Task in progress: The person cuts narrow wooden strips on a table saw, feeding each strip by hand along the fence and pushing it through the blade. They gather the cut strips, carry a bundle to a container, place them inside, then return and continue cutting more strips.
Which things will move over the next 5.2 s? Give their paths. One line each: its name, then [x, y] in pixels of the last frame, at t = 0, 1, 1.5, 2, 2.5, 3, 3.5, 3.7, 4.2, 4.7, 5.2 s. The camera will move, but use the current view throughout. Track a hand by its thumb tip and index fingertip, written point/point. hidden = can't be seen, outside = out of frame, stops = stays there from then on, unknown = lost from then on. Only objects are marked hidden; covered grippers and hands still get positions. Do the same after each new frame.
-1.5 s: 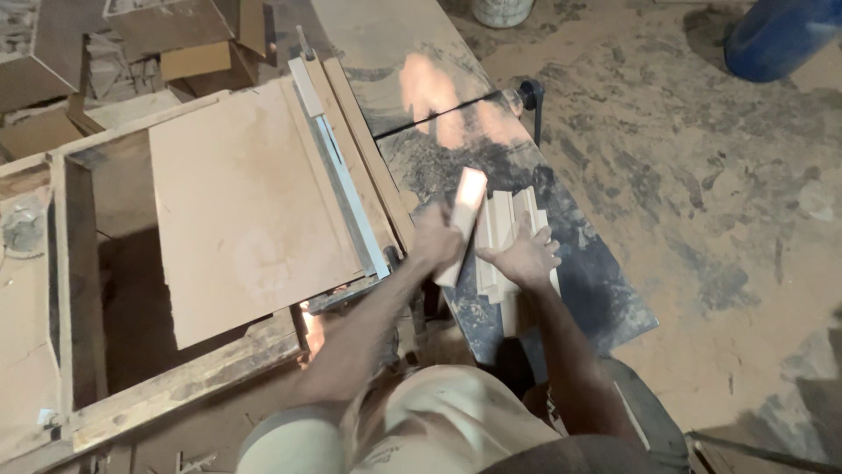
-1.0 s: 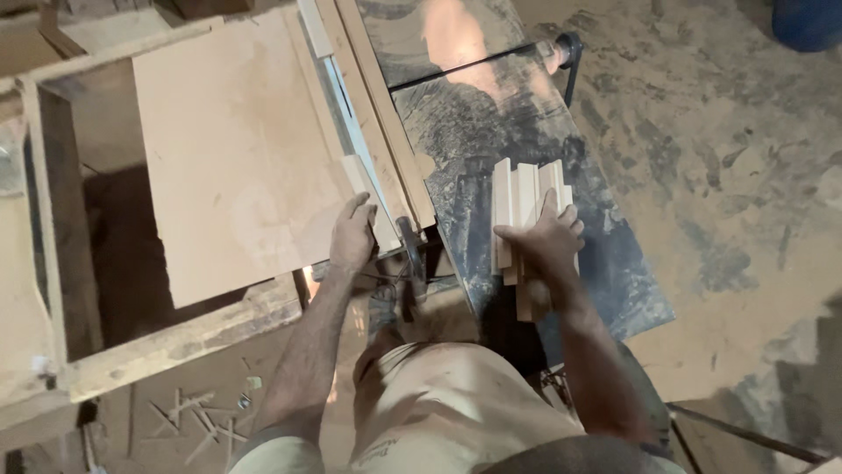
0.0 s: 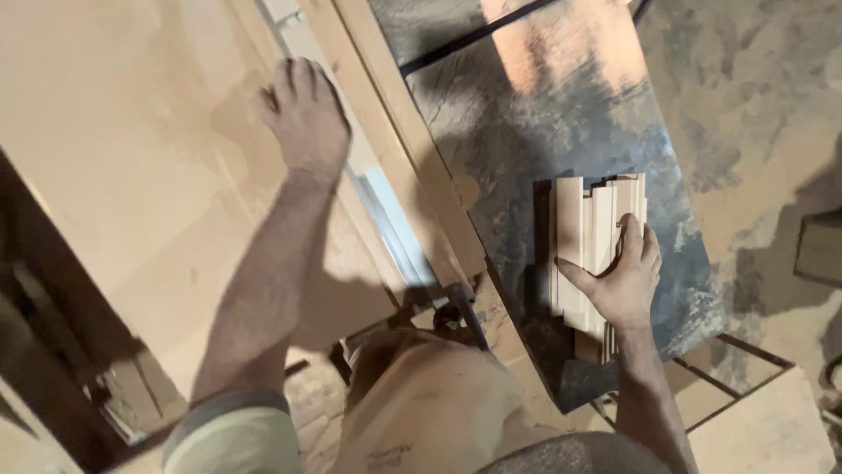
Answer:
narrow pale wooden strip: [329, 99] outside outside outside hidden hidden hidden hidden hidden hidden hidden
narrow pale wooden strip: [570, 244] [563, 231] [442, 268] [412, 243] [401, 230] [335, 98] [318, 43] [309, 13] [309, 13] [309, 13] hidden
narrow pale wooden strip: hidden hidden [550, 261] [550, 261] [550, 261] [550, 261] [550, 261] [550, 261] [544, 255] [401, 249] [397, 221]
left hand: [326, 93]/[311, 62] [572, 216]/[550, 197] [421, 215]/[423, 206] [386, 216]/[399, 190] [400, 208]/[380, 183] [341, 109]/[322, 77] outside [489, 166]/[478, 116] [541, 257]/[519, 197] [405, 240]/[385, 227] [399, 201]/[381, 180]
right hand: [563, 269]/[630, 218] [554, 235]/[620, 194] [535, 234]/[607, 184] [544, 234]/[617, 181] [552, 249]/[627, 192] [561, 264]/[632, 215] [556, 260]/[633, 217] [557, 252]/[630, 205] [539, 242]/[620, 184] [544, 228]/[624, 169] [563, 244]/[640, 187]

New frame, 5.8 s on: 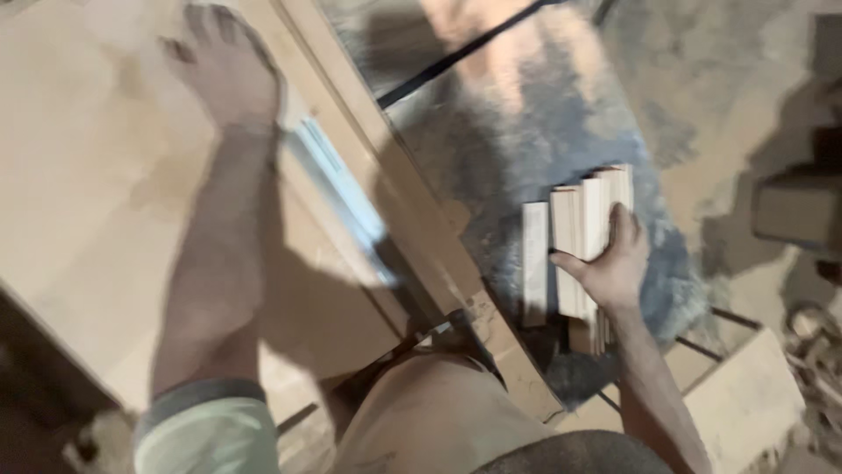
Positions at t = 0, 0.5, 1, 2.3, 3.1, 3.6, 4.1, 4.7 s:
narrow pale wooden strip: [272, 79] [288, 89] [288, 89] hidden hidden hidden hidden hidden
narrow pale wooden strip: [534, 263] [534, 263] [522, 264] [354, 212] [240, 32] stops
narrow pale wooden strip: hidden hidden hidden [563, 245] [563, 245] [559, 227] [442, 263] [393, 255]
left hand: [239, 27]/outside [476, 196]/[460, 169] [513, 260]/[486, 201] [355, 205]/[334, 176] [339, 68]/[330, 50] [538, 232]/[523, 195] [364, 251]/[366, 224] [382, 233]/[362, 209]
right hand: [551, 260]/[619, 205] [534, 247]/[602, 194] [520, 227]/[589, 174] [549, 245]/[612, 188] [536, 243]/[604, 194] [549, 208]/[594, 167] [538, 201]/[589, 154] [541, 204]/[591, 159]

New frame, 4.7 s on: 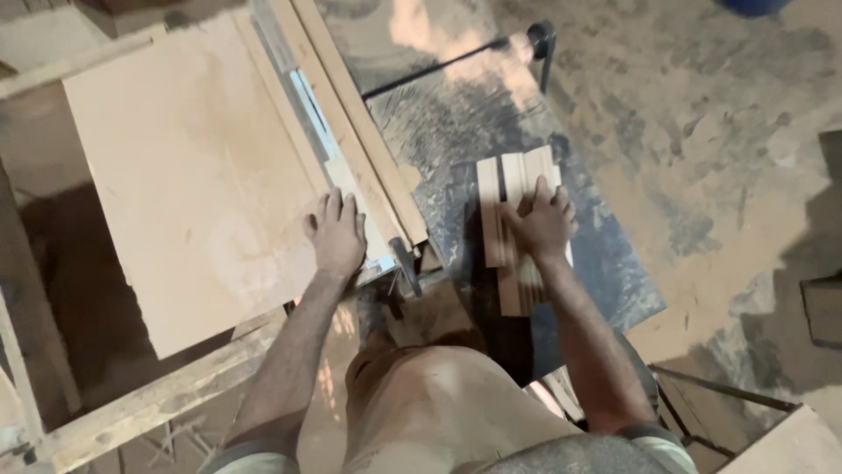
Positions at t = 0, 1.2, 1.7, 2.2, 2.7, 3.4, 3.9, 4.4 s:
narrow pale wooden strip: [355, 208] hidden [281, 44] stops
narrow pale wooden strip: [491, 213] [491, 213] [491, 213] [491, 213] [475, 210] [486, 214] [417, 195] [352, 223]
bundle of wooden strips: [533, 226] [533, 226] [523, 238] [510, 243] [518, 242] [628, 264] [541, 243] [533, 238]
left hand: [361, 215]/[349, 194] [298, 54]/[293, 52] [499, 282]/[487, 226] [500, 288]/[473, 240] [476, 245]/[465, 220] [481, 241]/[469, 213] [428, 228]/[413, 208] [344, 224]/[344, 214]
right hand: [499, 209]/[543, 176] [510, 237]/[561, 206] [508, 245]/[551, 230] [537, 224]/[541, 238] [487, 261]/[544, 211] [568, 279]/[581, 254] [522, 268]/[561, 212] [514, 259]/[550, 207]

